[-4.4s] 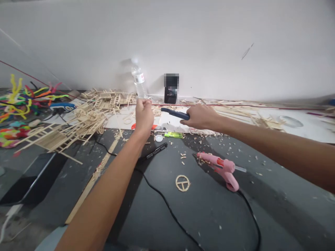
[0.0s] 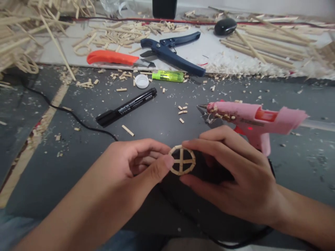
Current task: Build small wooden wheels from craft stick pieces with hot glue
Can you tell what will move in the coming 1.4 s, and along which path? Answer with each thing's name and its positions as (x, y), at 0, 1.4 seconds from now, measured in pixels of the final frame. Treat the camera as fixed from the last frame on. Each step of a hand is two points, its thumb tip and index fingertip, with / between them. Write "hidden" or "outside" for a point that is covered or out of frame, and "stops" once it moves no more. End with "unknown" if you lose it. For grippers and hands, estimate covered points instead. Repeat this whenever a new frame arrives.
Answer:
small wooden spoked wheel: (182, 160) (198, 166)
left hand: (174, 154)/(175, 158) (192, 170)/(199, 160)
right hand: (186, 172)/(184, 148) (186, 179)/(194, 176)

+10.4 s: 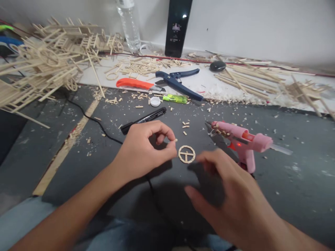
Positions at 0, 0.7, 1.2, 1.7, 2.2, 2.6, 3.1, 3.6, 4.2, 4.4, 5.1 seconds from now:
small wooden spoked wheel: (186, 154) (185, 170) (181, 173) (182, 173) (183, 172) (182, 172) (183, 172) (182, 170) (188, 168) (191, 168) (192, 165)
short wooden spoke piece: (176, 141) (169, 142) hidden hidden hidden hidden hidden (177, 173) hidden hidden hidden
left hand: (174, 143)/(173, 145) (166, 143)/(166, 145) (170, 175)/(172, 181) (173, 170)/(171, 179) (171, 170)/(171, 178) (170, 169)/(167, 179) (169, 169)/(167, 180) (169, 160)/(172, 161) (181, 174)/(189, 175) (183, 179)/(191, 181) (188, 174)/(188, 175)
right hand: (192, 188)/(196, 162) (185, 172)/(183, 162) (186, 183)/(177, 171) (185, 179)/(180, 174) (183, 178)/(178, 173) (184, 179)/(181, 176) (183, 179)/(180, 174) (184, 179)/(179, 165) (187, 183)/(187, 161) (189, 180)/(189, 177) (187, 172)/(188, 175)

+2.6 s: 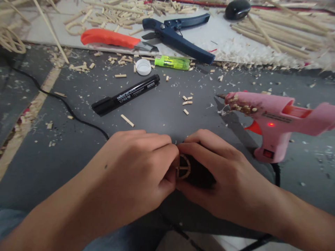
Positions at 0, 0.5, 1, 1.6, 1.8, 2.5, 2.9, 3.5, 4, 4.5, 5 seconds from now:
small wooden spoked wheel: (182, 167) (183, 167) (181, 167) (194, 171) (201, 173) (201, 164) (203, 163) (207, 166) (196, 161) (196, 162) (194, 158)
left hand: (164, 161)/(161, 174) (164, 161)/(160, 177) (161, 149)/(167, 151) (179, 172)/(193, 174) (183, 180)/(196, 185) (191, 171)/(192, 172) (188, 167)/(191, 170) (178, 165)/(188, 168) (174, 154)/(177, 159) (170, 155)/(176, 157) (163, 149)/(170, 157)
right hand: (184, 172)/(181, 168) (183, 172)/(179, 166) (184, 173)/(177, 156) (189, 185)/(190, 152) (192, 182)/(192, 178) (190, 169)/(192, 174) (192, 165)/(194, 173) (195, 167)/(199, 167) (194, 173)/(194, 163) (195, 164)/(195, 169) (196, 157)/(200, 162)

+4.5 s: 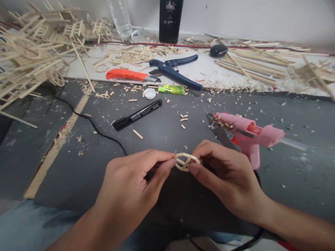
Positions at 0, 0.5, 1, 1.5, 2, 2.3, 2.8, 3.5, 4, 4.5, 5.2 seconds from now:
small wooden spoked wheel: (187, 162) (185, 159) (188, 165) (186, 173) (186, 172) (191, 165) (188, 165) (185, 167) (183, 164) stops
left hand: (172, 160)/(176, 162) (166, 155)/(171, 161) (174, 162)/(176, 168) (176, 165)/(182, 170) (147, 137)/(143, 165) (179, 158)/(178, 145) (182, 167)/(180, 164) (180, 163)/(177, 162) (184, 163)/(178, 159) (183, 160)/(176, 156) (183, 160)/(178, 156)
right hand: (189, 166)/(189, 170) (189, 161)/(193, 165) (184, 169)/(183, 165) (184, 164)/(188, 175) (186, 163)/(190, 174) (187, 158)/(193, 165) (191, 159)/(194, 166) (187, 161)/(187, 170) (183, 159)/(184, 166) (181, 160)/(181, 162) (181, 160)/(184, 166)

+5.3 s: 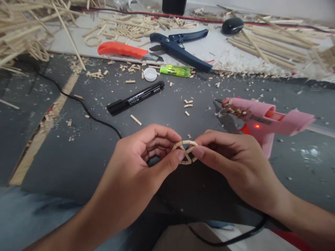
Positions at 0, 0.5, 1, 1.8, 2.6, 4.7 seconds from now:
small wooden spoked wheel: (186, 152) (187, 150) (180, 153) (175, 153) (175, 151) (175, 150)
curved wooden wheel fragment: hidden hidden (199, 143) (198, 152) (214, 153) (173, 127)
left hand: (187, 148)/(182, 144) (189, 146)/(182, 141) (185, 148)/(180, 143) (189, 159)/(191, 158) (171, 144)/(174, 147) (173, 126)/(176, 128)
right hand: (187, 149)/(188, 156) (190, 147)/(192, 155) (195, 144)/(199, 153) (191, 152)/(196, 158) (203, 155)/(209, 161) unknown

